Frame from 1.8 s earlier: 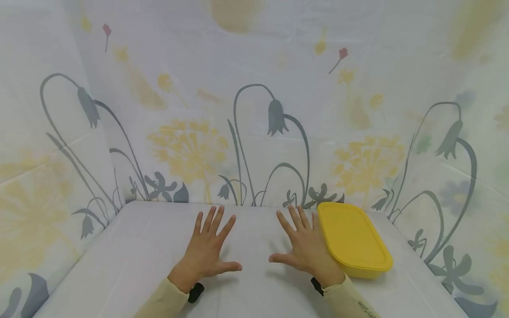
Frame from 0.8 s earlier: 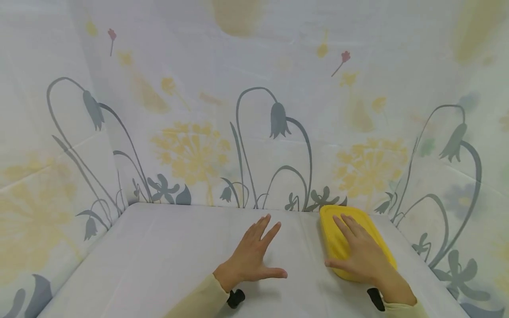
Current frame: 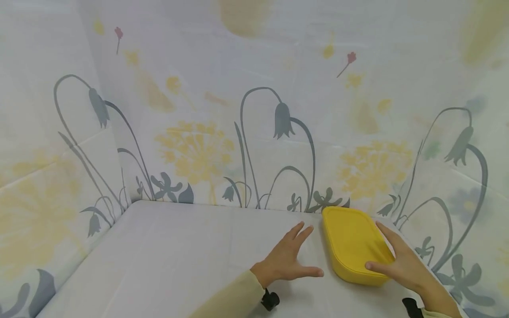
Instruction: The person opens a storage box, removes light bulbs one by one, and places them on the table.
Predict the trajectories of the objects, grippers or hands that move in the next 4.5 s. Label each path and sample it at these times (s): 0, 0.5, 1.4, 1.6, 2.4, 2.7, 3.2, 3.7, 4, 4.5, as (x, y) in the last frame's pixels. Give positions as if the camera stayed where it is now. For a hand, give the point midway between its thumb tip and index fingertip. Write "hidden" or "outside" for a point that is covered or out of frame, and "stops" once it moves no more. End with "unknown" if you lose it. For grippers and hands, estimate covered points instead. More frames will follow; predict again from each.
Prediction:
yellow storage box: (355, 251) (355, 251) (360, 250) (360, 250) (361, 250) (362, 250) (351, 248) (341, 245) (334, 244) (324, 241)
yellow box lid: (357, 240) (357, 240) (360, 241) (360, 241) (361, 241) (361, 240) (350, 238) (340, 235) (333, 234) (322, 231)
left hand: (319, 247) (331, 247) (341, 247) (342, 247) (340, 247) (339, 246) (329, 244) (319, 242) (313, 241) (302, 238)
right hand: (371, 239) (379, 242) (381, 248) (381, 249) (383, 252) (382, 252) (371, 250) (361, 248) (354, 246) (342, 243)

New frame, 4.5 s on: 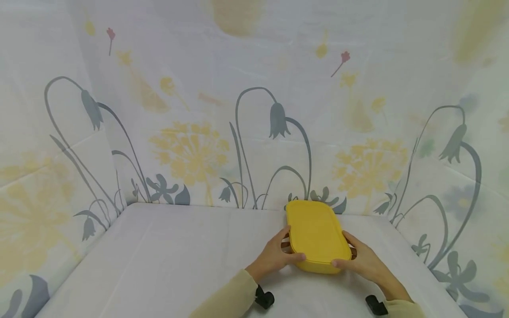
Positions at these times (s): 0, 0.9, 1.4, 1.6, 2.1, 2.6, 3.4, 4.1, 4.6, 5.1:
yellow storage box: (317, 242) (293, 239) (282, 237) (279, 237) (272, 237) (268, 238) (266, 237) (263, 238) (262, 238) (260, 247)
yellow box lid: (317, 231) (294, 228) (283, 227) (280, 226) (272, 226) (268, 226) (266, 225) stops
left hand: (299, 238) (275, 236) (265, 235) (261, 234) (253, 234) (248, 234) stops
right hand: (339, 242) (314, 238) (303, 237) (299, 236) (291, 236) (286, 235) (286, 237) (282, 237) stops

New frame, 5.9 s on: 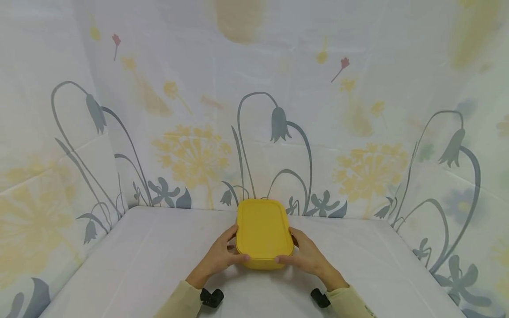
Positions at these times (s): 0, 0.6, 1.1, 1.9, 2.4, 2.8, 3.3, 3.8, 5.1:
yellow box lid: (263, 229) (262, 224) (247, 219) (214, 220) (201, 219) (193, 220) (188, 226) (187, 232) (188, 238)
left hand: (247, 237) (244, 232) (228, 228) (194, 230) (180, 230) (171, 232) (166, 236) (167, 241) (171, 247)
right hand: (283, 240) (281, 235) (262, 233) (232, 232) (216, 230) (206, 229) (201, 234) (202, 240) (207, 247)

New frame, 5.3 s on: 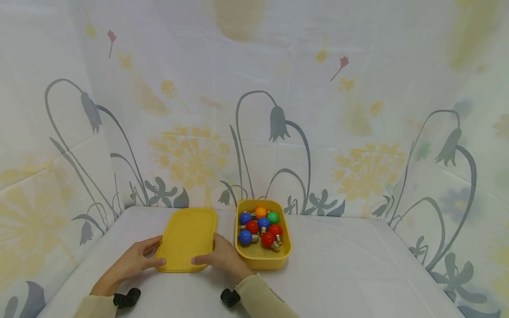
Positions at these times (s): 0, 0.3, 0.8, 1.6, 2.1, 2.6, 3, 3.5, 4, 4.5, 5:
red light bulb: (270, 240) (270, 240) (270, 240) (270, 240) (270, 240) (266, 239) (266, 240) (265, 237) (282, 215) (292, 215) (293, 221)
left hand: (169, 248) (170, 245) (186, 236) (233, 243) (245, 241) stops
right hand: (206, 246) (207, 241) (229, 225) (260, 229) (265, 236) (263, 241) (262, 242) (263, 237) (281, 215) (292, 214) (293, 220)

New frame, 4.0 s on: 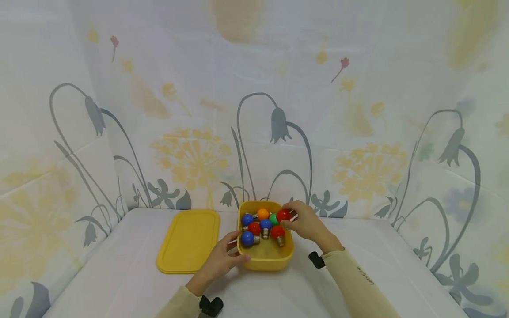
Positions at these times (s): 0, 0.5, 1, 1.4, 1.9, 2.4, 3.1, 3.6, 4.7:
red light bulb: (284, 216) (294, 216) (295, 222) (296, 225) stops
right hand: (283, 216) (294, 216) (295, 221) (296, 222) (297, 222) (297, 220) (276, 217) (256, 230) (249, 239)

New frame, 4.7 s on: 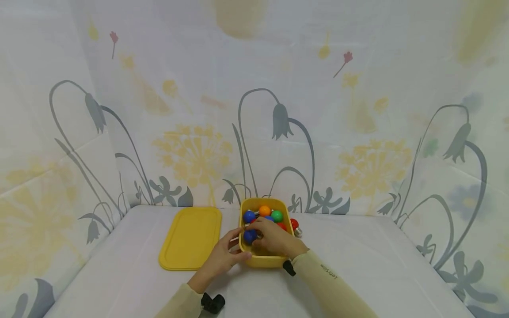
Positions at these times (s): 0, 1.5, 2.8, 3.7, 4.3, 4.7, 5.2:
blue light bulb: (251, 237) (261, 223) (307, 222) stops
right hand: (251, 237) (262, 222) (307, 219) (309, 221) (303, 210) (284, 214) (273, 222)

